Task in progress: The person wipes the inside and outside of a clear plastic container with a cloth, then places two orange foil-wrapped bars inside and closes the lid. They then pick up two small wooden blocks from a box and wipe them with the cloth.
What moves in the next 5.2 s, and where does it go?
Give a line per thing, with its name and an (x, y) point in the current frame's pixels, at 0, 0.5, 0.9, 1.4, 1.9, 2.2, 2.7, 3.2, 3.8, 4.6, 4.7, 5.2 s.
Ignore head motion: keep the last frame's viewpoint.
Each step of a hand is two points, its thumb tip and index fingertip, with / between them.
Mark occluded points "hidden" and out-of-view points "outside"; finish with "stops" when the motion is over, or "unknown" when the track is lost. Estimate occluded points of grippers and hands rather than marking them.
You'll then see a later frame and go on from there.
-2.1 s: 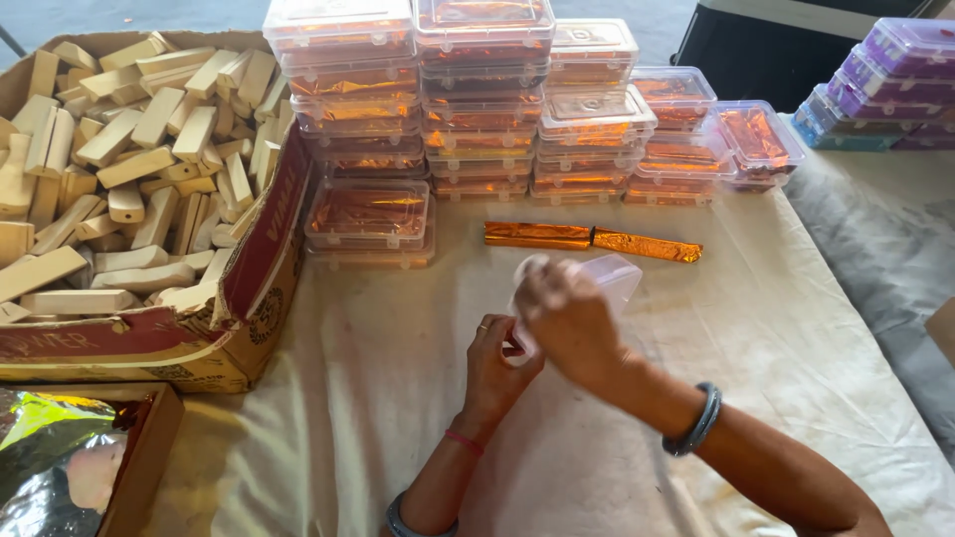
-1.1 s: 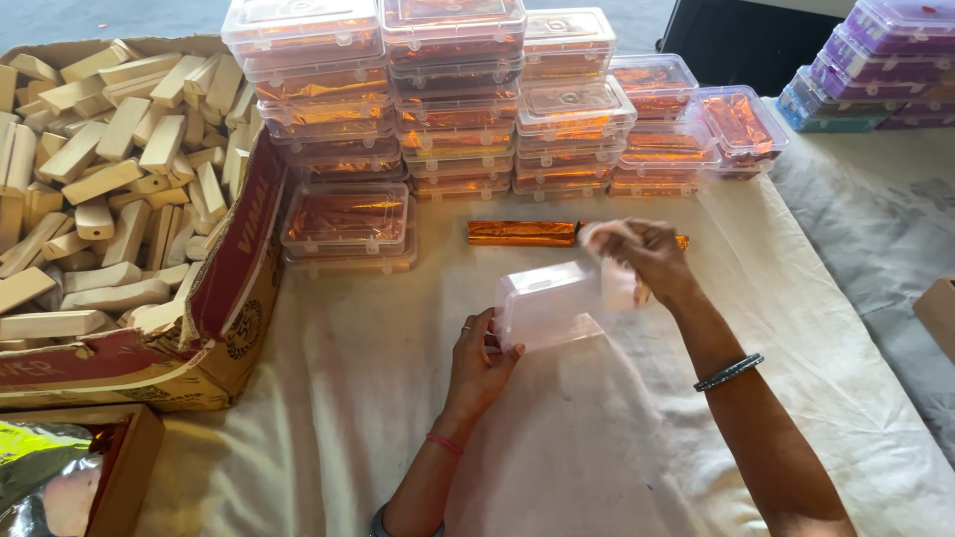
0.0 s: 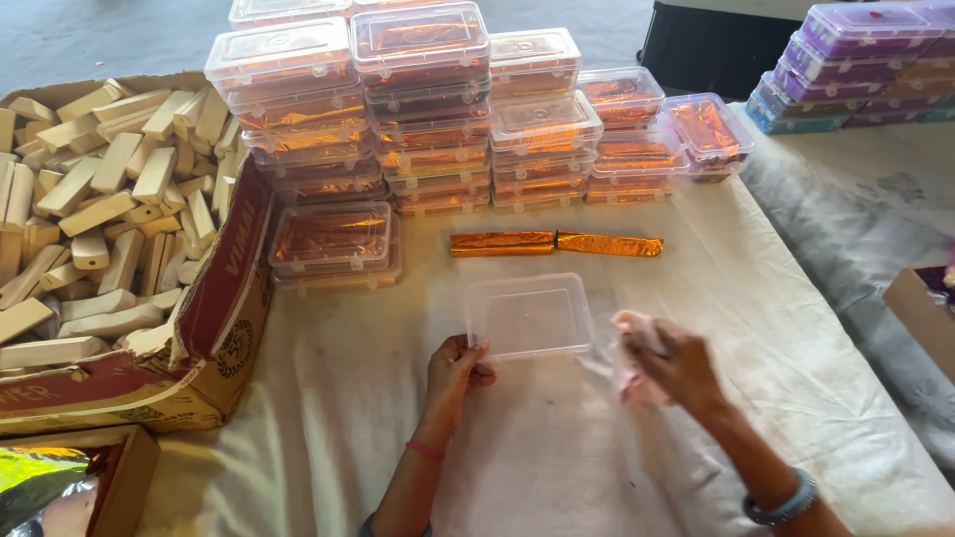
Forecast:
clear plastic container with hinged lid: (528, 316) (532, 321) (532, 322) (537, 323) (521, 315) (515, 311) (507, 317) (498, 310) (494, 305) (499, 312) (508, 311) (510, 308)
pink cloth: (637, 361) (711, 351) (744, 353) stops
orange foil-wrapped bar: (503, 243) (503, 243) (503, 243) (503, 243) (503, 243) (503, 243) (503, 243) (501, 240) (503, 239) (583, 214) (577, 252) (506, 332)
left hand: (482, 341)/(482, 341) (489, 339)/(486, 339) (480, 335)/(470, 325) (474, 336)/(475, 326) (481, 330)/(459, 306) (483, 307)/(475, 283) (466, 321)/(463, 295) (452, 316)/(447, 290) (448, 315)/(441, 288) (452, 317)/(448, 290) (458, 317)/(457, 291) (461, 317)/(463, 292)
right hand: (632, 333)/(642, 326) (691, 344)/(709, 314) (573, 363)/(566, 290) (579, 312)/(573, 281) (571, 276)/(563, 272) (564, 284)/(556, 281) (559, 291)/(553, 282) (540, 246)/(533, 222) (518, 255)/(513, 228) (595, 236)/(584, 222) (592, 269)/(577, 257) (531, 346)/(519, 319)

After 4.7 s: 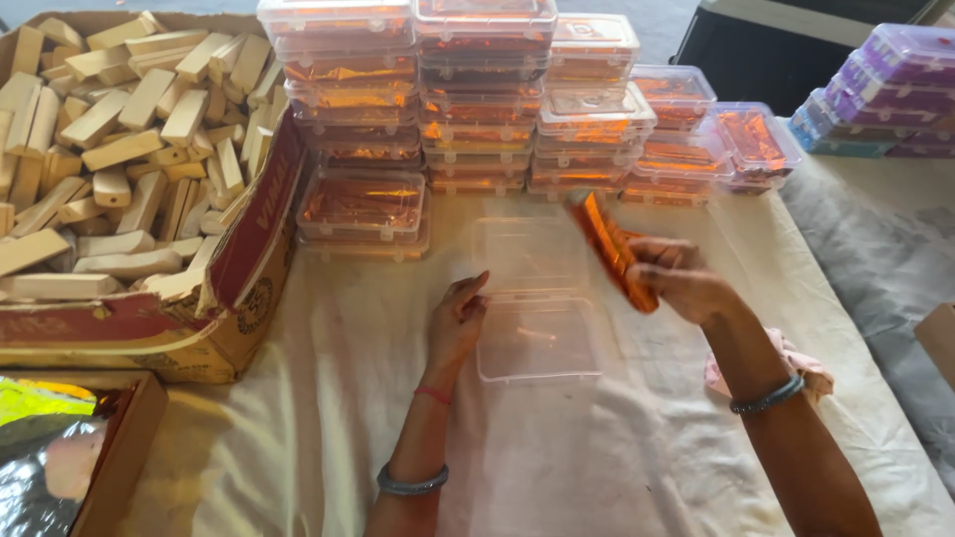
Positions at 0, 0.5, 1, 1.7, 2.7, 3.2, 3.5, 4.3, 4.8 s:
clear plastic container with hinged lid: (536, 303) (539, 300) (536, 306) (547, 305) (572, 302) (570, 300) stops
orange foil-wrapped bar: (615, 252) (530, 323) (537, 321) (543, 317) (560, 308) (559, 309) (557, 308) (555, 304) (551, 302)
left hand: (484, 302)/(486, 276) (490, 302)/(493, 278) (511, 330)/(511, 314) (509, 329)/(506, 315) (519, 315)/(523, 307) (518, 312)/(527, 302) (513, 316)/(523, 309) (504, 308)/(503, 285) (504, 307)/(502, 287)
right hand: (633, 270)/(616, 257) (557, 340)/(549, 312) (567, 332)/(557, 300) (590, 323)/(586, 309) (611, 307)/(610, 299) (610, 314)/(607, 300) (610, 314)/(607, 301) (612, 302)/(613, 291) (651, 253)/(653, 225)

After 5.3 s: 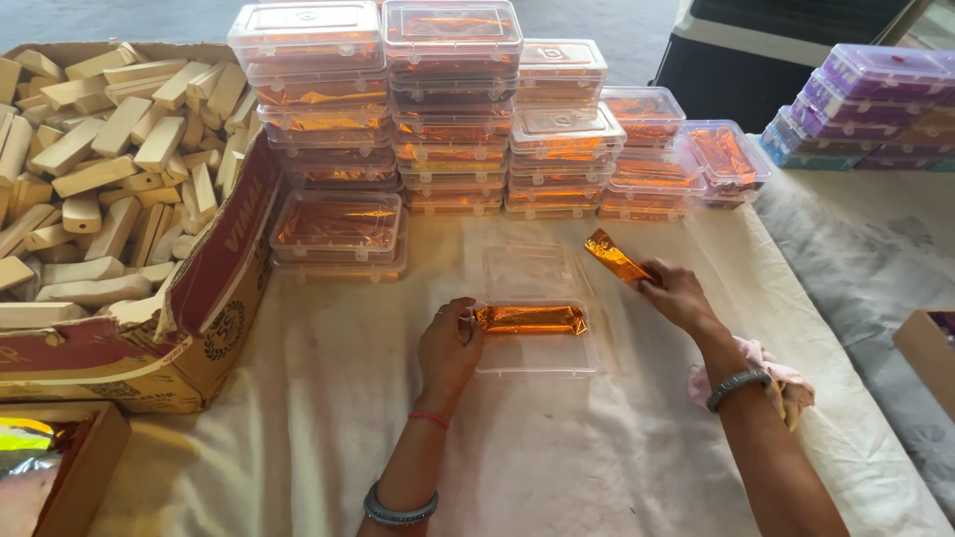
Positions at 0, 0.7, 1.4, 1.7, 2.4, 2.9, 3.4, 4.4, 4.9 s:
orange foil-wrapped bar: (624, 264) (539, 343) (543, 353) stops
left hand: (477, 323)/(472, 302) (490, 322)/(491, 308) (520, 376)/(516, 338) (518, 359)/(523, 342) (513, 350)/(518, 344) (501, 354)/(503, 351) (499, 356)/(491, 360) (496, 355)/(494, 352) (484, 333)/(476, 311)
right hand: (637, 283)/(637, 267) (553, 350)/(547, 330) (551, 361)/(536, 335) (542, 361)/(526, 334) (589, 352)/(581, 333) (581, 353)/(581, 340) (585, 355)/(579, 344) (584, 354)/(580, 339) (599, 334)/(601, 317)

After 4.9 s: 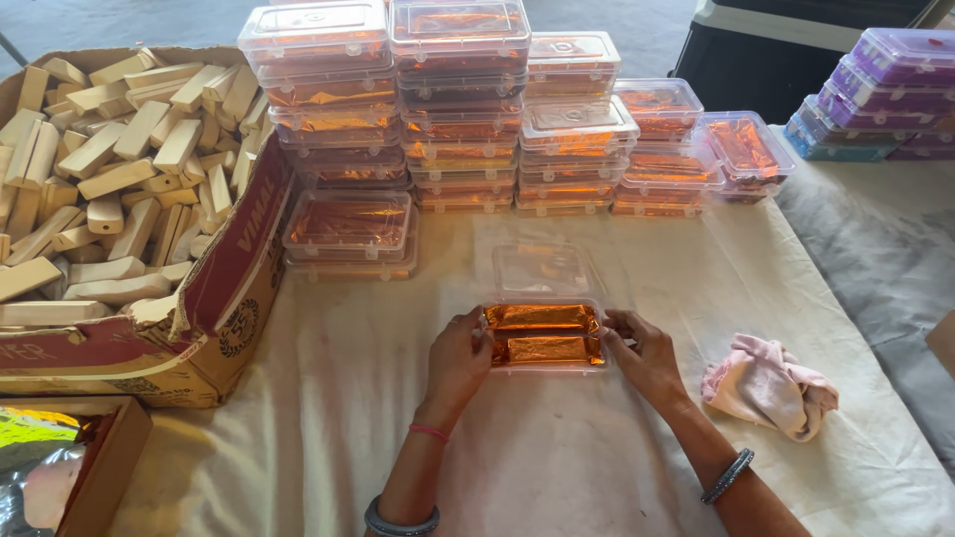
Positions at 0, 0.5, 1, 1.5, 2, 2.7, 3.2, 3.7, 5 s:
clear plastic container with hinged lid: (543, 312) (553, 307) (550, 307) (552, 306) (572, 309) (573, 327) (570, 329) (571, 327) (554, 313)
orange foil-wrapped bar: (546, 351) (559, 346) (552, 345) (554, 346) (574, 342) stops
left hand: (489, 330)/(482, 308) (514, 338)/(506, 316) (514, 338)/(503, 316) (508, 330)/(502, 307) (543, 361)/(524, 303) (518, 362)/(510, 310) (511, 332)/(511, 308) (517, 343)/(512, 310) (499, 320)/(490, 297)
right hand: (607, 330)/(609, 313) (616, 335)/(600, 310) (597, 337)/(597, 309) (601, 324)/(604, 307) (626, 301)/(632, 282) (662, 286)/(626, 299) (617, 322)/(614, 309) (613, 326)/(612, 295) (602, 319)/(608, 291)

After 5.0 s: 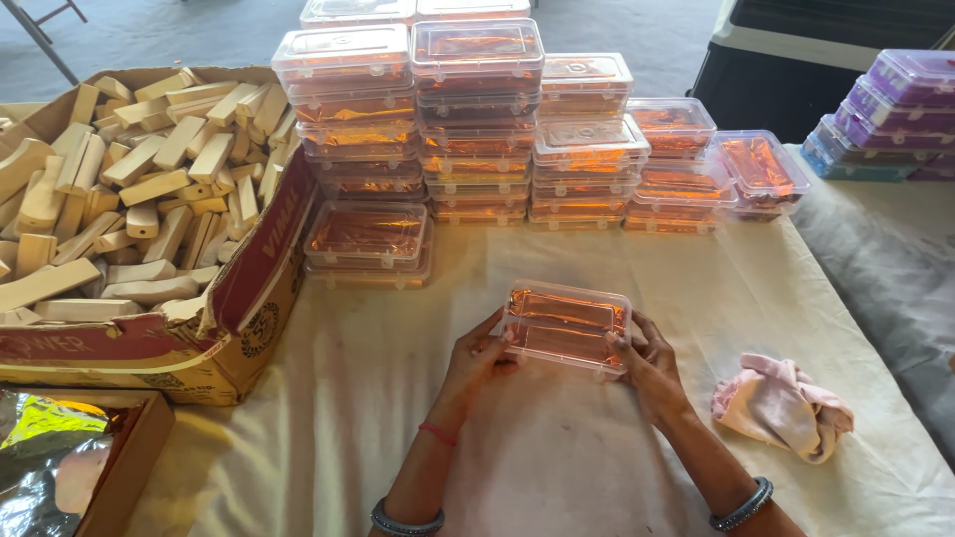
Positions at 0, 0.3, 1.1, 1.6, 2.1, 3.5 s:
clear plastic container with hinged lid: (564, 328) (560, 322) (369, 223) stops
left hand: (509, 332)/(502, 310) (499, 322)/(495, 300) (324, 226)/(310, 219) (426, 260)/(405, 211) (415, 250)/(397, 213) (541, 387)/(532, 345)
right hand: (612, 336)/(619, 308) (613, 334)/(618, 308) (595, 350)/(603, 319) (594, 352)/(597, 324) (590, 355)/(590, 329) (587, 358)/(584, 339)

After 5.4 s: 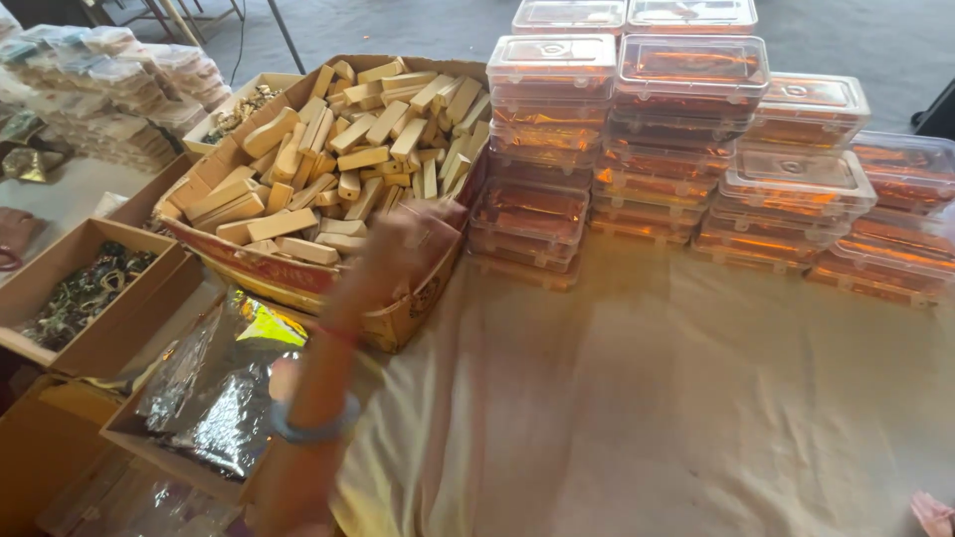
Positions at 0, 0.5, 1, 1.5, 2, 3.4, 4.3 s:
pink cloth: (934, 516) (937, 526) (939, 536) outside outside outside outside
small wooden blocks: (307, 251) (307, 251) (353, 241) (361, 243) (360, 239) (392, 218) (876, 407)
left hand: (453, 232)/(453, 217) (298, 272)/(278, 223) (323, 235)/(341, 213) (347, 283)/(370, 233) (341, 261)/(353, 236) (383, 237)/(373, 204) (830, 396)/(825, 380)

